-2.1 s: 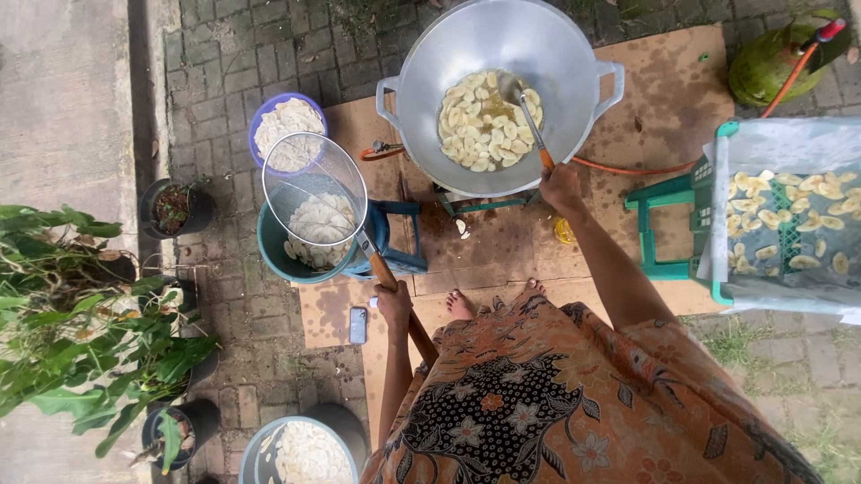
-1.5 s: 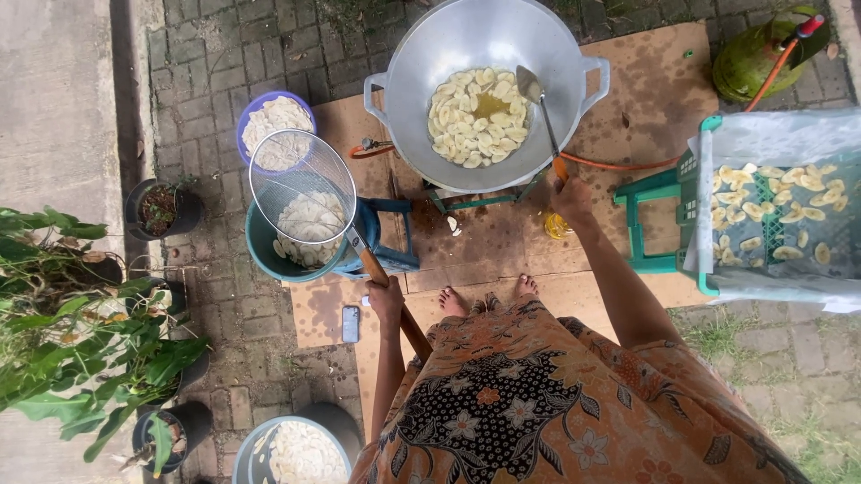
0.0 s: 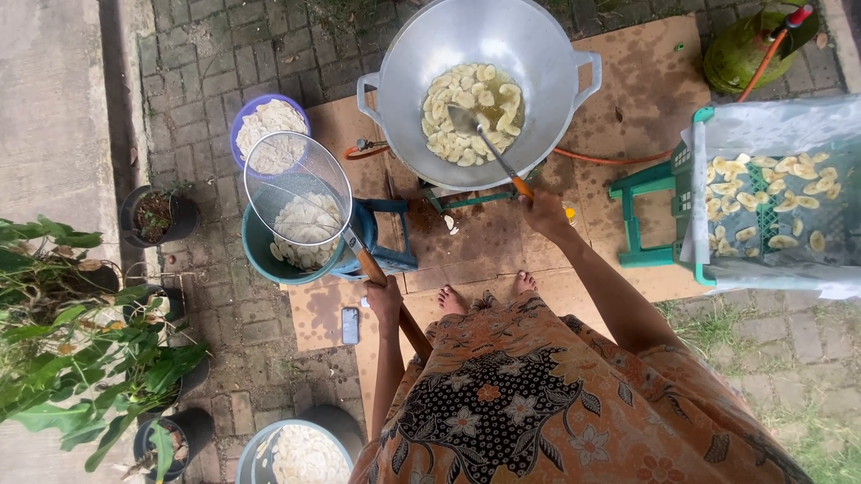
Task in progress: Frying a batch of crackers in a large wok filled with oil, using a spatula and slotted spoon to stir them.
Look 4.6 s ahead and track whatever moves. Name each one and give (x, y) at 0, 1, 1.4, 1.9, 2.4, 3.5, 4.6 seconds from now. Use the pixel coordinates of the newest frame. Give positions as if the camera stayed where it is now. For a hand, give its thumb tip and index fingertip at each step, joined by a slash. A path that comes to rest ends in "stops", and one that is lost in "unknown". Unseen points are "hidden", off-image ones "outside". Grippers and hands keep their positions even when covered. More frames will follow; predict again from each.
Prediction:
metal spatula with wooden handle: (490, 147) (492, 159) (510, 157) (518, 146) (479, 137) (540, 129) (518, 108)
right hand: (519, 198)/(533, 205) (524, 206)/(538, 209) (531, 201)/(544, 206) (533, 199)/(542, 208) (506, 187)/(516, 196) (555, 163)/(556, 181) (535, 140)/(549, 145)

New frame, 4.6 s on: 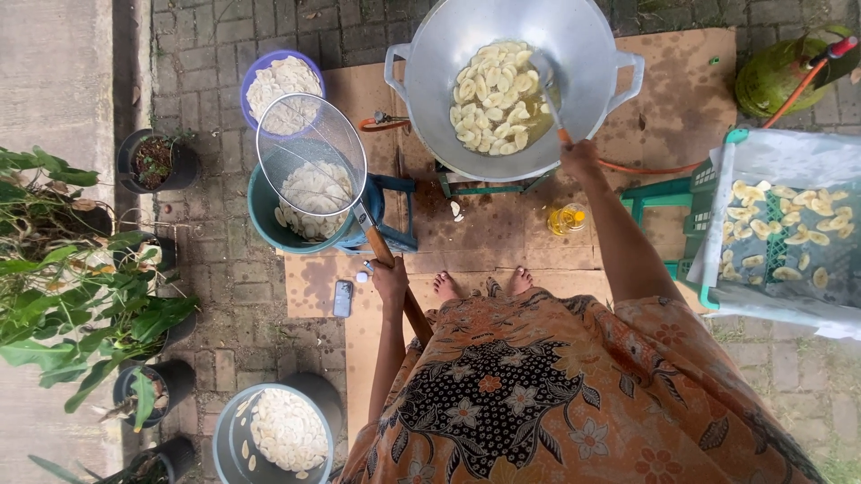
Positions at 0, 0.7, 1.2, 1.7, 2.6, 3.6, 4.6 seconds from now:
metal spatula with wooden handle: (552, 105) (581, 130) (530, 135) (560, 89) (536, 121) (546, 130) (539, 133)
right hand: (565, 140)/(577, 147) (589, 170)/(601, 179) (550, 188)/(559, 204) (576, 129)/(587, 136) (556, 175)/(567, 182) (554, 178)/(568, 188) (550, 182)/(563, 191)

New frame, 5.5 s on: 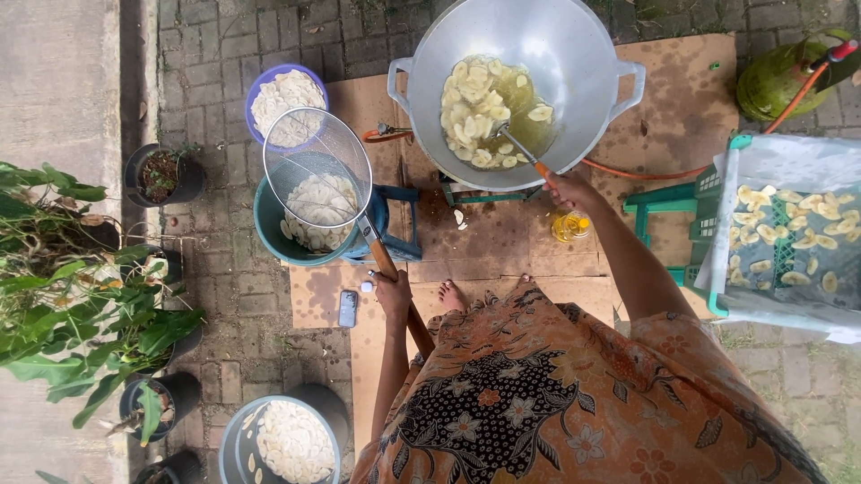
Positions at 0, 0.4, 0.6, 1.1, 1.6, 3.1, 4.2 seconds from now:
metal spatula with wooden handle: (521, 148) (502, 152) (504, 166) (509, 165) (587, 133) (526, 157) (579, 128)
wire mesh strainer with wooden handle: (328, 183) (329, 186) (329, 186) (329, 188) (329, 188) (328, 189) (410, 154)
batch of yellow cracker slices: (484, 112) (497, 115) (504, 112) (498, 117) (506, 114) stops
left hand: (401, 272)/(388, 275) (401, 275)/(387, 279) (401, 274)/(387, 278) (401, 275)/(387, 278) (401, 274)/(386, 278) (402, 275)/(387, 279) (440, 270)/(425, 263)
right hand: (548, 169)/(545, 189) (532, 206)/(542, 212) (534, 217)/(547, 222) (532, 221)/(544, 227) (590, 189)/(603, 197) (543, 215)/(557, 218) (590, 191)/(602, 199)

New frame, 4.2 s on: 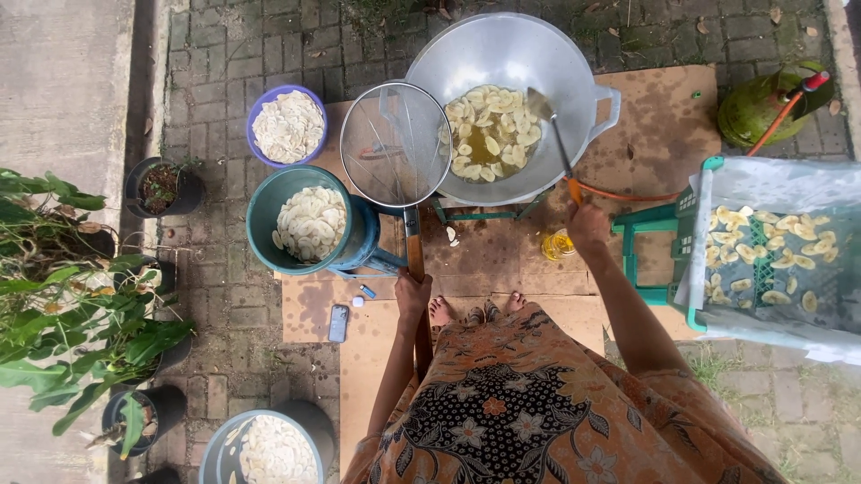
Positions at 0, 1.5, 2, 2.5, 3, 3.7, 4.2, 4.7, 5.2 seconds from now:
metal spatula with wooden handle: (558, 142) (565, 141) (535, 150) (526, 161) (575, 101) (499, 139) (519, 168) (535, 153) (508, 153)
wire mesh strainer with wooden handle: (398, 164) (389, 179) stops
batch of yellow cracker slices: (490, 132) (477, 133) (474, 131) (477, 128) (478, 127) (467, 126) (483, 130) (479, 130) (488, 130)
right hand: (569, 202)/(582, 211) (569, 198)/(580, 204) (548, 203)/(559, 213) (547, 209)/(556, 220) (595, 161)/(611, 162) (530, 179)/(541, 187) (542, 221)/(553, 224) (549, 209)/(562, 221) (526, 199)/(536, 206)

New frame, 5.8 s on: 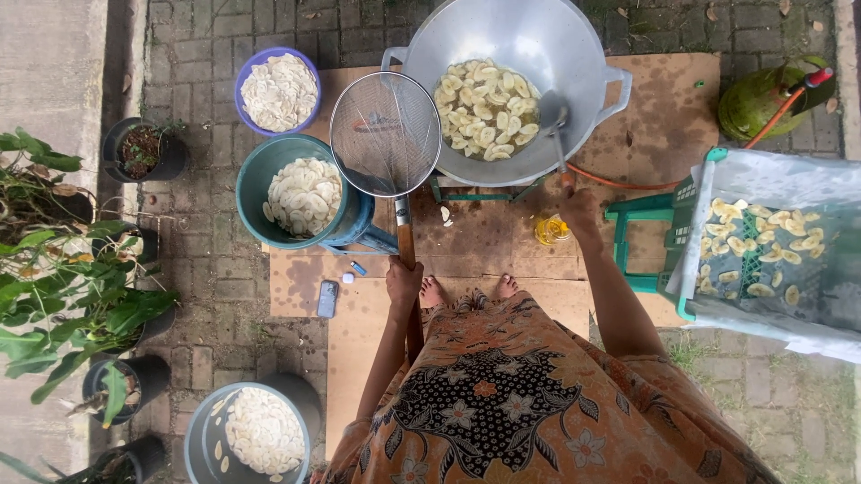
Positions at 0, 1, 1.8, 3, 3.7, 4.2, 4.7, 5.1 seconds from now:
metal spatula with wooden handle: (560, 145) (550, 149) (543, 115) (515, 146) (566, 84) (502, 110) (552, 141) (511, 156)
batch of yellow cracker slices: (487, 109) (484, 103) (489, 100) (479, 107) (485, 102) (471, 105) (489, 114) (469, 116)
right hand: (566, 182)/(575, 199) (558, 210)/(568, 225) (551, 146)/(559, 165) (539, 205)/(551, 210) (580, 133)/(596, 136) (534, 158)/(545, 163) (557, 191)/(569, 200) (527, 202)/(530, 218)

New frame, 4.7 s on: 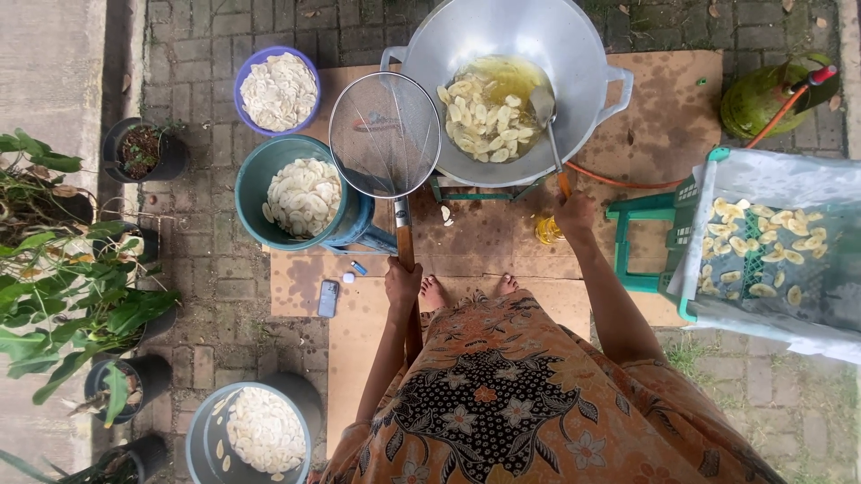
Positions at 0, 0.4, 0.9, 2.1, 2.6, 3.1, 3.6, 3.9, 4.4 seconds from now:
metal spatula with wooden handle: (553, 141) (511, 156) (507, 149) (503, 106) (500, 153) (497, 94) (513, 101) (519, 119) (534, 89)
batch of yellow cracker slices: (488, 114) (469, 116) (491, 101) (501, 98) (481, 104) (498, 101) (485, 109) (486, 106) (493, 105)
right hand: (558, 191)/(569, 200) (527, 203)/(530, 219) (524, 193)/(534, 201) (517, 155)/(527, 160) (522, 198)/(536, 202) (516, 138)/(527, 143) (529, 151)/(538, 159) (534, 173)/(547, 179) (548, 145)/(559, 153)

